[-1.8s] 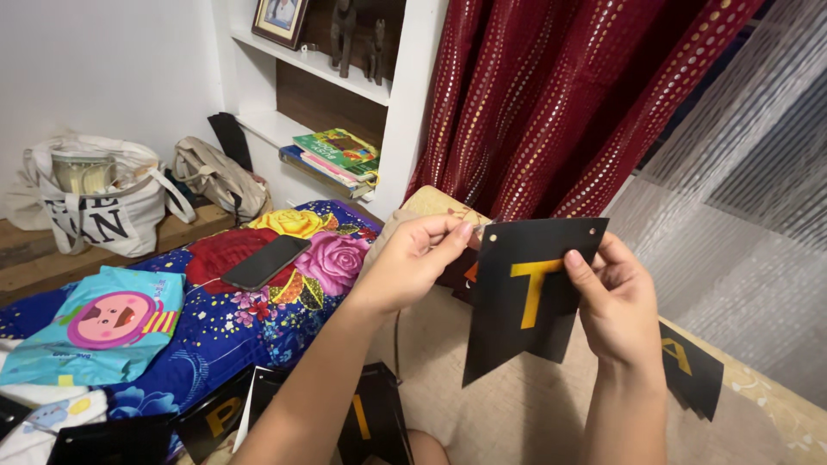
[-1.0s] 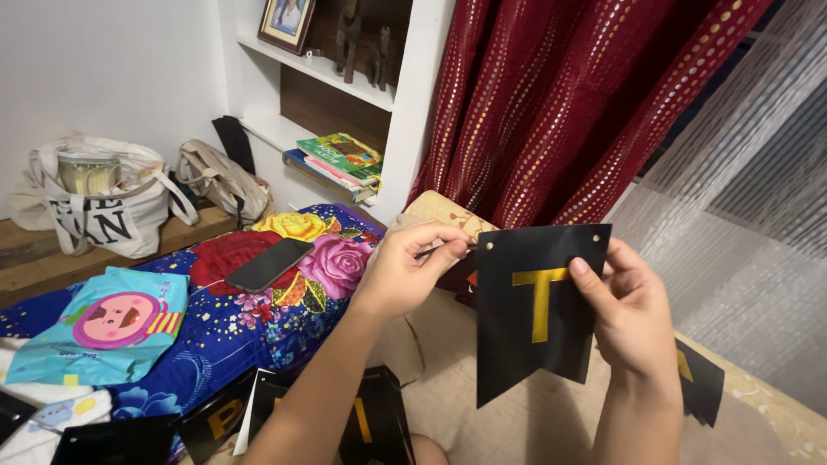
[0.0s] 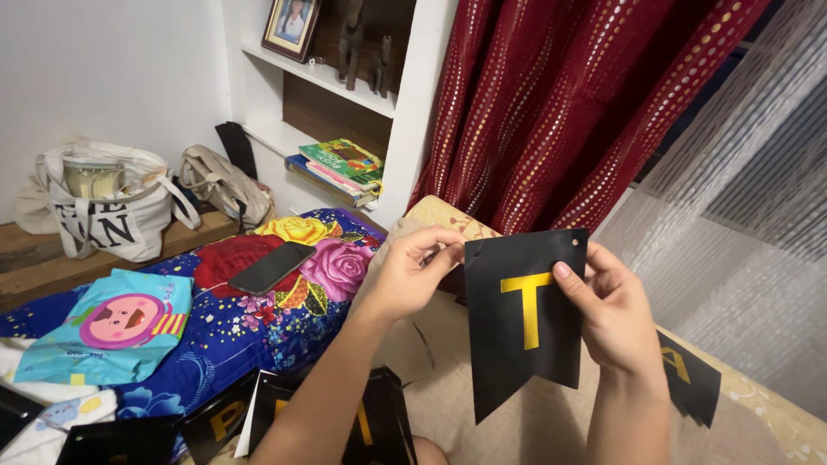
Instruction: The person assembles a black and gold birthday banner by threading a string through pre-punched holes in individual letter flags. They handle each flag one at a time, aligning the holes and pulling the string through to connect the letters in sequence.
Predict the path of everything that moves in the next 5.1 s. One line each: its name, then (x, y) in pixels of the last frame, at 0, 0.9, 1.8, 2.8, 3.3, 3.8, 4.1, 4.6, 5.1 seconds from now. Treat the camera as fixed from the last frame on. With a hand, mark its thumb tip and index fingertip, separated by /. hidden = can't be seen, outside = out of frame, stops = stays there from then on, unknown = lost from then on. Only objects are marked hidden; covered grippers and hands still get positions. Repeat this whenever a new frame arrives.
black flag with gold T: (526, 311) (529, 310) (550, 323) (541, 332) (543, 328) (544, 328) (545, 326) (542, 327) (534, 317)
thin black string: (437, 252) (439, 256) (447, 261) (456, 265) stops
left hand: (459, 252)/(468, 248) (465, 257)/(471, 252) (469, 266)/(474, 258) (478, 272)/(483, 264) stops
right hand: (562, 266)/(554, 244) (568, 266)/(562, 245) (593, 282)/(588, 258) (585, 293)/(583, 271) (586, 289)/(585, 270) (588, 290)/(585, 269) (588, 288)/(585, 268) (582, 287)/(578, 267) (567, 279)/(591, 252)

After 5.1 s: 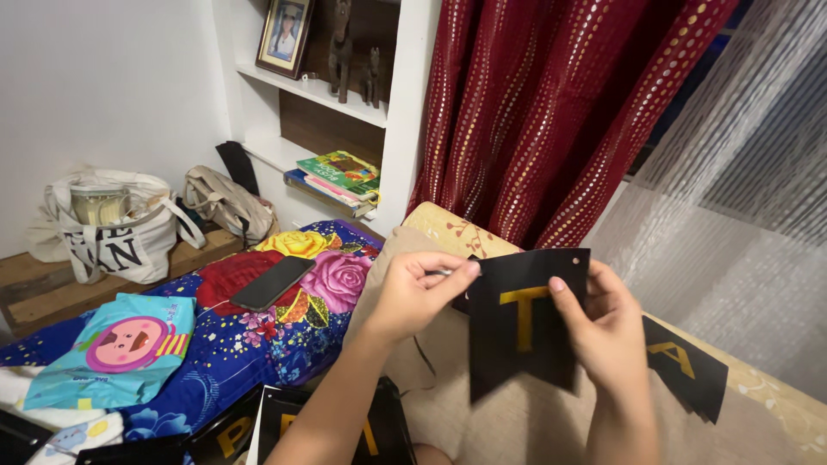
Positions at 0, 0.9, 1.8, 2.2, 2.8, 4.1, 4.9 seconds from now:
black flag with gold T: (523, 319) (481, 315) (477, 376) (484, 387) (492, 380) (495, 409) (492, 395)
thin black string: (443, 273) (539, 285) (510, 370) (489, 426) (517, 395) (527, 389) (559, 338)
left hand: (468, 274)/(474, 269) (435, 286)/(434, 282) (427, 360)/(431, 357) (428, 352)/(428, 344) (501, 350)/(498, 343) (525, 380)/(524, 381) (578, 316)/(571, 310)
right hand: (553, 279)/(577, 250) (567, 289)/(561, 288) (516, 350)/(515, 352) (517, 358)/(515, 360) (526, 376)/(515, 378) (536, 389)/(523, 400) (578, 331)/(569, 323)

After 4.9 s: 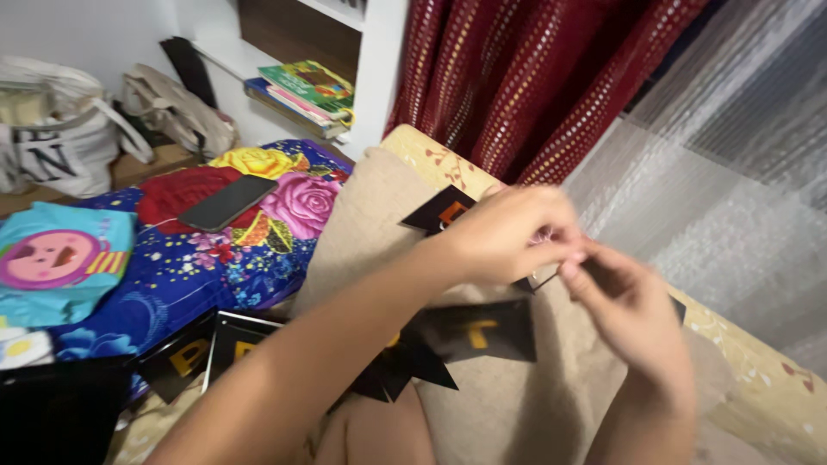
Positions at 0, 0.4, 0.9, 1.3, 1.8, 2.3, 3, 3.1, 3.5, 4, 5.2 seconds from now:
black flag with gold T: (478, 332) (505, 332) (506, 326) (500, 329) (525, 317) stops
black flag with gold D: (442, 211) (442, 211) (442, 211) (442, 211) (442, 211) (468, 205) (424, 169) (430, 183) stops
black flag with gold A: (641, 297) (641, 297) (641, 297) (641, 297) (641, 297) (641, 297) (641, 297) (641, 297) (641, 297) (658, 314) (726, 316)
thin black string: (548, 276) (574, 227) (584, 210) (582, 207) (593, 255) (565, 282) (563, 293) (567, 295) (648, 220) (634, 208) (566, 183)
black and gold letter banner: (239, 345) (214, 353) (245, 361) (248, 354) (274, 326) stops
left hand: (574, 253)/(566, 247) (560, 249)/(546, 229) (482, 286)/(479, 281) (463, 292)/(463, 287) (459, 242)/(451, 237) (440, 232)/(419, 205) (405, 183)/(393, 174) (409, 192)/(389, 175) (643, 228)/(631, 233) (613, 206)/(613, 233) (563, 182)/(575, 197)
right hand: (567, 270)/(558, 261) (627, 159)/(600, 181) (677, 104)/(652, 134) (671, 118)/(652, 143) (668, 178)/(649, 207) (678, 192)/(657, 216) (686, 210)/(663, 232) (689, 212)/(666, 235) (682, 190)/(653, 204) (668, 375)/(662, 335) (626, 303)/(625, 298)

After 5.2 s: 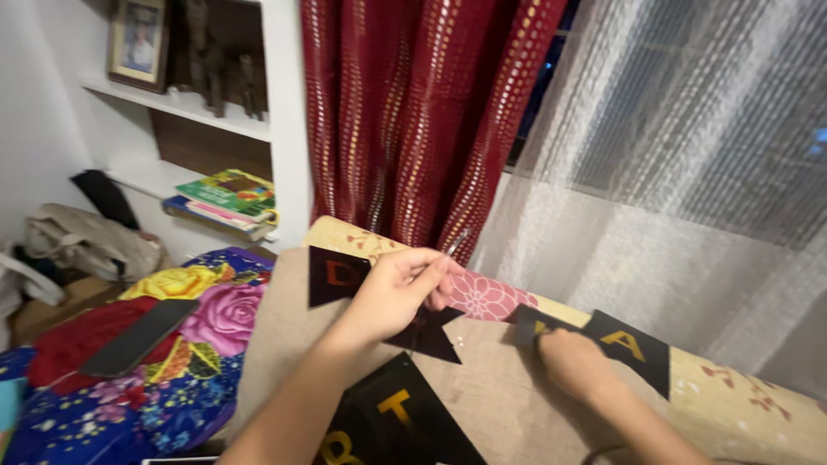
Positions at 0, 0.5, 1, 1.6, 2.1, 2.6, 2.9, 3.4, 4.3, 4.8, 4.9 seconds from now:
black flag with gold H: (534, 331) (462, 338) (397, 381) (426, 385) (388, 449) outside outside (394, 454) (393, 442) outside outside
thin black string: (446, 265) (424, 332) (317, 398) (337, 369) (363, 389) (376, 381) (400, 382) (400, 373) (364, 392) (505, 430) (490, 445)
left hand: (442, 264)/(458, 275) (408, 353)/(420, 359) (342, 392)/(352, 378) (368, 366)/(370, 370) (388, 396)/(388, 397) (389, 401)/(397, 399) (402, 394)/(416, 391) (400, 383)/(403, 393) (381, 395)/(385, 398) (475, 428)/(475, 448) (473, 424)/(472, 442)
right hand: (547, 351)/(546, 346) (509, 394)/(487, 343) (412, 425)/(434, 407) (435, 423)/(428, 419) (410, 395)/(411, 370) (408, 409)/(408, 382) (412, 414)/(409, 392) (424, 396)/(417, 383) (427, 399)/(442, 353) (553, 436)/(542, 422) (539, 447)/(528, 432)

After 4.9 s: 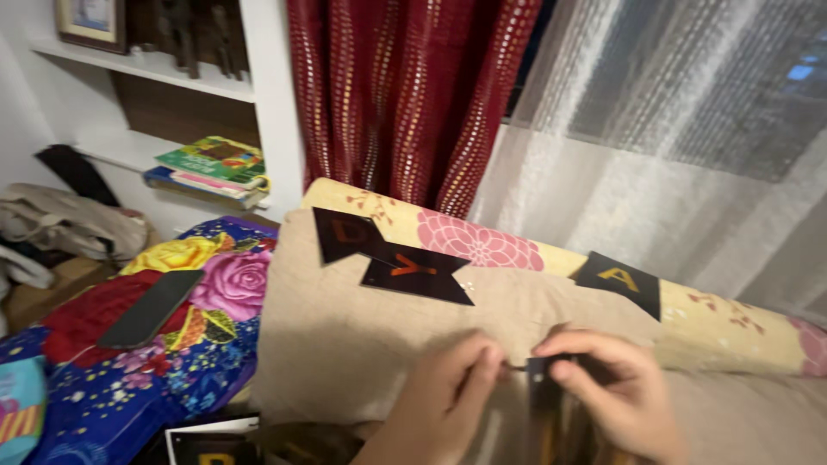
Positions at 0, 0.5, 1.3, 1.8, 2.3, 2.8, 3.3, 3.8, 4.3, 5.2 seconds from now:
black flag with gold H: (556, 420) (511, 441) (499, 443) (485, 435) (482, 443) (497, 444) (509, 440) (498, 434) (483, 434) (479, 435)
thin black string: (516, 368) (478, 376) (475, 376) (469, 376) (466, 379) (463, 377) (473, 377) (476, 376) (466, 374) (462, 373)
left hand: (499, 351)/(498, 367) (466, 369)/(473, 373) (464, 374)/(472, 384) (462, 378)/(473, 391) (470, 387)/(482, 392) (468, 385)/(479, 391) (463, 374)/(473, 379) (458, 374)/(474, 381) (458, 380)/(473, 382) (459, 385)/(470, 386)
right hand: (555, 369)/(544, 356) (518, 380)/(512, 367) (508, 385)/(502, 370) (499, 382)/(493, 369) (495, 383)/(488, 369) (495, 385)/(487, 368) (512, 378)/(501, 361) (509, 372)/(502, 357) (493, 377)/(488, 362) (488, 375)/(483, 361)

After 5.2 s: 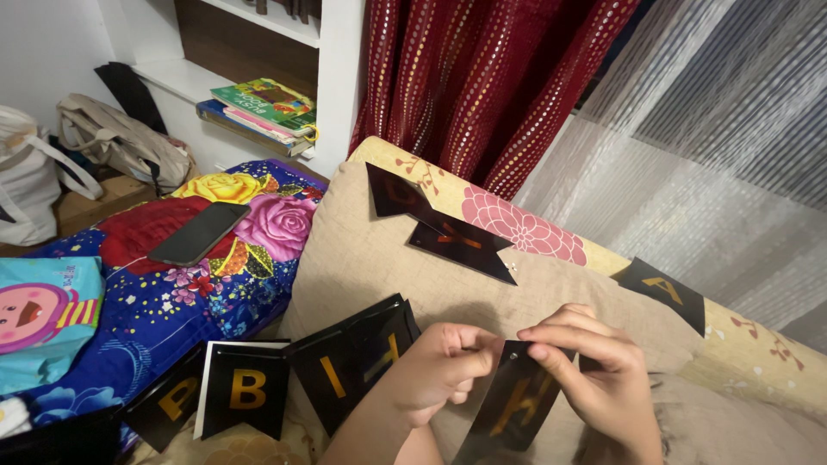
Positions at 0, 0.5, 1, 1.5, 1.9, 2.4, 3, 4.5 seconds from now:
black flag with gold H: (514, 406) (522, 409) (528, 392) (551, 401) (540, 417) (540, 416) (528, 391) (495, 355)
thin black string: (500, 346) (499, 347) (500, 319) (499, 329) (497, 325) (486, 326) (501, 339) (493, 287)
left hand: (495, 357)/(507, 360) (497, 355)/(510, 360) (487, 323)/(490, 345) (485, 328)/(494, 330) (484, 326)/(491, 323) (479, 321)/(487, 328) (489, 336)/(495, 342) (484, 296)/(490, 293)
right hand: (530, 351)/(528, 336) (530, 352)/(527, 335) (522, 334)/(518, 319) (551, 342)/(546, 322) (509, 342)/(504, 327) (505, 335)/(502, 336) (534, 295)/(541, 271) (501, 247)/(516, 241)

